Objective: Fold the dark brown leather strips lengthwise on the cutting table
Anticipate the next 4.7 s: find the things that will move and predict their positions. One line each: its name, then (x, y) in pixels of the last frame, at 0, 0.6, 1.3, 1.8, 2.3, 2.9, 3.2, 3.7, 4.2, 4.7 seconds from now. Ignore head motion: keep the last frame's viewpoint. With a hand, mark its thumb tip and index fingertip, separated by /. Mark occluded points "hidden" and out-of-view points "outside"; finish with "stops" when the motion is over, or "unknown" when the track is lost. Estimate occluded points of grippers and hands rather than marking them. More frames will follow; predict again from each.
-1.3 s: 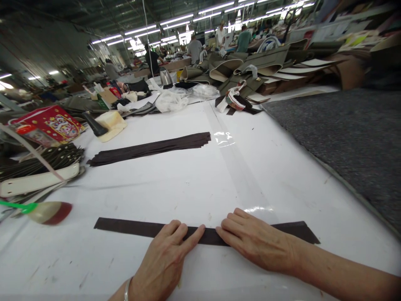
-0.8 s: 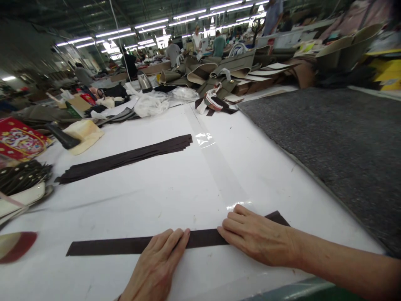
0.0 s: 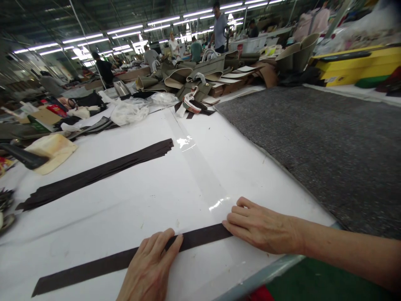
dark brown leather strip: (170, 244) (173, 245) (187, 241) (186, 241) (174, 245) (177, 244) (182, 243) (189, 243) (193, 240) (198, 239)
left hand: (159, 254)/(185, 234) (211, 246)/(229, 224) (219, 243)/(245, 224) (221, 248)/(247, 227) (223, 250)/(242, 232) (212, 247)/(228, 224) (212, 247)/(230, 223) (216, 242)/(235, 221) (221, 239)/(238, 224) (227, 236)/(245, 218)
right hand: (235, 231)/(228, 230) (249, 226)/(242, 225) (263, 223)/(251, 219) (259, 206)/(252, 210) (239, 217)/(244, 222) (247, 215)/(246, 222) (256, 215)/(247, 218) (264, 219)/(255, 216) (273, 219)/(260, 214) (286, 207)/(268, 204)

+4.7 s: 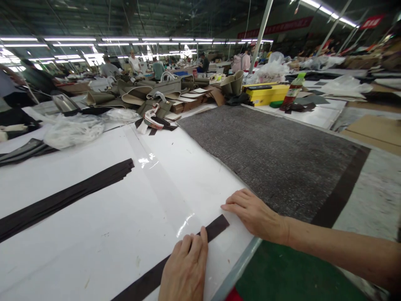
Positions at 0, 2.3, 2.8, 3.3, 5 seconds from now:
dark brown leather strip: (159, 273) outside outside (22, 230) hidden
left hand: (191, 257)/(205, 230) outside outside outside unknown

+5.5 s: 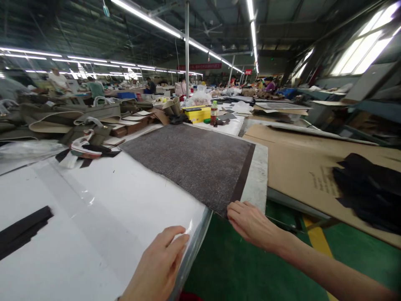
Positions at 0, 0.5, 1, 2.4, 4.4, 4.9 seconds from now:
dark brown leather strip: (244, 171) (246, 170) (246, 169) (246, 168) (287, 99) (40, 285)
left hand: (181, 247)/(192, 239) (212, 236)/(229, 223) (216, 234)/(223, 229) (213, 235)/(228, 215) (210, 226)/(217, 210) outside/(51, 289)
right hand: (232, 219)/(232, 222) (234, 217)/(236, 222) (230, 216)/(230, 214) (234, 223)/(234, 214) (296, 75)/(286, 96) (61, 266)/(61, 275)

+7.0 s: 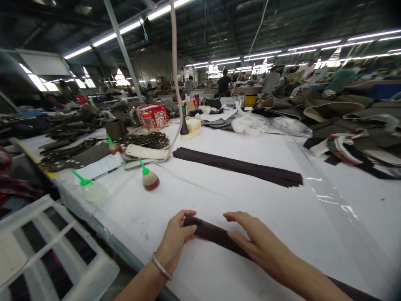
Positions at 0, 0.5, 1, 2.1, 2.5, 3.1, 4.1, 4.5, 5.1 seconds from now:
dark brown leather strip: (241, 246) (252, 249) (244, 245) (242, 245) (238, 242) (241, 242) (260, 248) (261, 248) (277, 255)
left hand: (199, 226)/(196, 214) (178, 238)/(188, 226) (181, 244)/(188, 230) (181, 247)/(186, 229) (174, 245)/(181, 228) (177, 240)/(183, 229) (184, 233)/(194, 224) (184, 232)/(195, 222) (186, 236)/(204, 227)
right hand: (234, 232)/(226, 219) (200, 228)/(194, 225) (195, 224)/(189, 224) (195, 232)/(185, 222) (198, 233)/(184, 222) (202, 231)/(184, 215) (207, 235)/(201, 234) (210, 234)/(203, 234) (222, 241)/(216, 242)

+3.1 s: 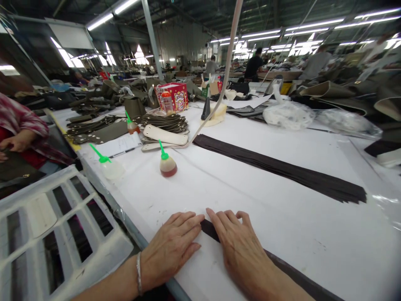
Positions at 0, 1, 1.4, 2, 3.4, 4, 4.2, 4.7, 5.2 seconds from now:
dark brown leather strip: (288, 269) (317, 285) (320, 285) outside outside outside outside outside outside
left hand: (197, 242)/(205, 230) (206, 235)/(219, 227) (206, 234)/(220, 225) (208, 238)/(231, 233) (254, 270)/(278, 259) (249, 274)/(288, 269) (279, 282)/(307, 274) outside outside
right hand: (227, 236)/(207, 214) (235, 243)/(226, 240) (238, 242)/(229, 241) (255, 256)/(246, 255) outside/(308, 295) outside outside outside outside

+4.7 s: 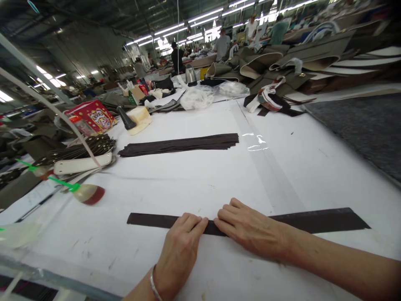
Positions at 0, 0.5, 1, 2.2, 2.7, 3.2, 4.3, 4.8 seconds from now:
dark brown leather strip: (241, 226) (232, 230) (244, 232) (253, 235) (245, 231) (247, 233) (256, 236) (252, 235)
left hand: (201, 229)/(211, 220) (200, 232)/(217, 219) (197, 235)/(224, 220) (272, 272)/(284, 252) (273, 274)/(278, 251) (271, 273)/(278, 250) (238, 240)/(260, 229) (239, 241)/(270, 231)
right hand: (224, 225)/(224, 231) (244, 229)/(243, 235) (273, 235)/(269, 238) (300, 231)/(313, 248) (280, 231)/(284, 240) (267, 230)/(268, 233) (287, 238)/(277, 241) (307, 249)/(296, 249)

